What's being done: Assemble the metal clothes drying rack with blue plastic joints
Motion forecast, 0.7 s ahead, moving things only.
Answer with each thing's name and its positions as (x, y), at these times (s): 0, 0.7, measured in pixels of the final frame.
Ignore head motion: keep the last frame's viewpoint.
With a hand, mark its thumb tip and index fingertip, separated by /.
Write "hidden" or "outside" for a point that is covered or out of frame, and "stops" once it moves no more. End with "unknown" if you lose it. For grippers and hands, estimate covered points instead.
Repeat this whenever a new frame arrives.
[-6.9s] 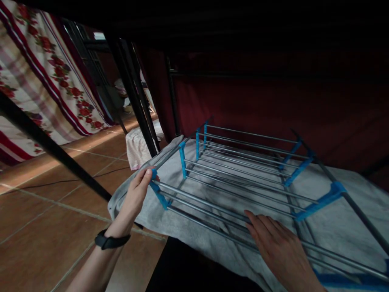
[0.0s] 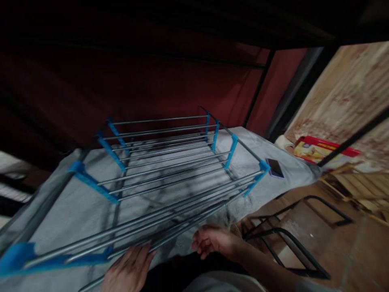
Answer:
right hand: (199, 227)/(196, 239) (170, 235)/(161, 235)

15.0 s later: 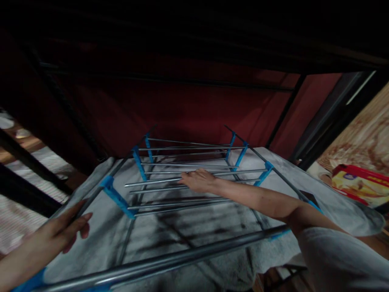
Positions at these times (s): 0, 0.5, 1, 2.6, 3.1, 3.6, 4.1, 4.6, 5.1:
metal rack frame with blue joints: hidden (185, 203) hidden hidden (188, 203) (199, 189) stops
thin metal rod: (199, 177) (199, 181) (198, 180) (199, 180) (197, 180) (193, 178) (189, 175) stops
right hand: (179, 185)/(183, 180) (177, 187)/(181, 183) (175, 186)/(179, 183) (175, 187)/(179, 183) (170, 187)/(175, 184) (166, 183)/(172, 181) (216, 163)/(211, 159) (259, 161)/(251, 164) (258, 162)/(250, 166)

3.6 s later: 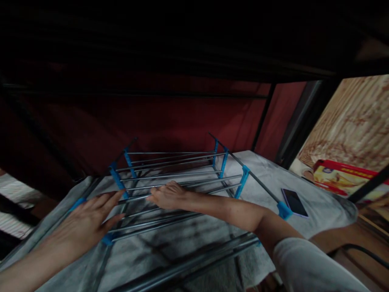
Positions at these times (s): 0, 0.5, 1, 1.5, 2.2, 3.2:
thin metal rod: (176, 190) (170, 188) (169, 190) (168, 190) (166, 192) (164, 196)
left hand: (127, 210)/(133, 192) (153, 199)/(158, 193) (152, 198)/(156, 193) (185, 190)/(186, 186) (189, 188)/(191, 185) (187, 189)/(190, 186)
right hand: (145, 199)/(153, 196) (197, 173)/(193, 169) (241, 166)/(235, 169) (240, 167)/(234, 171) (237, 167)/(233, 172) (234, 168)/(231, 173)

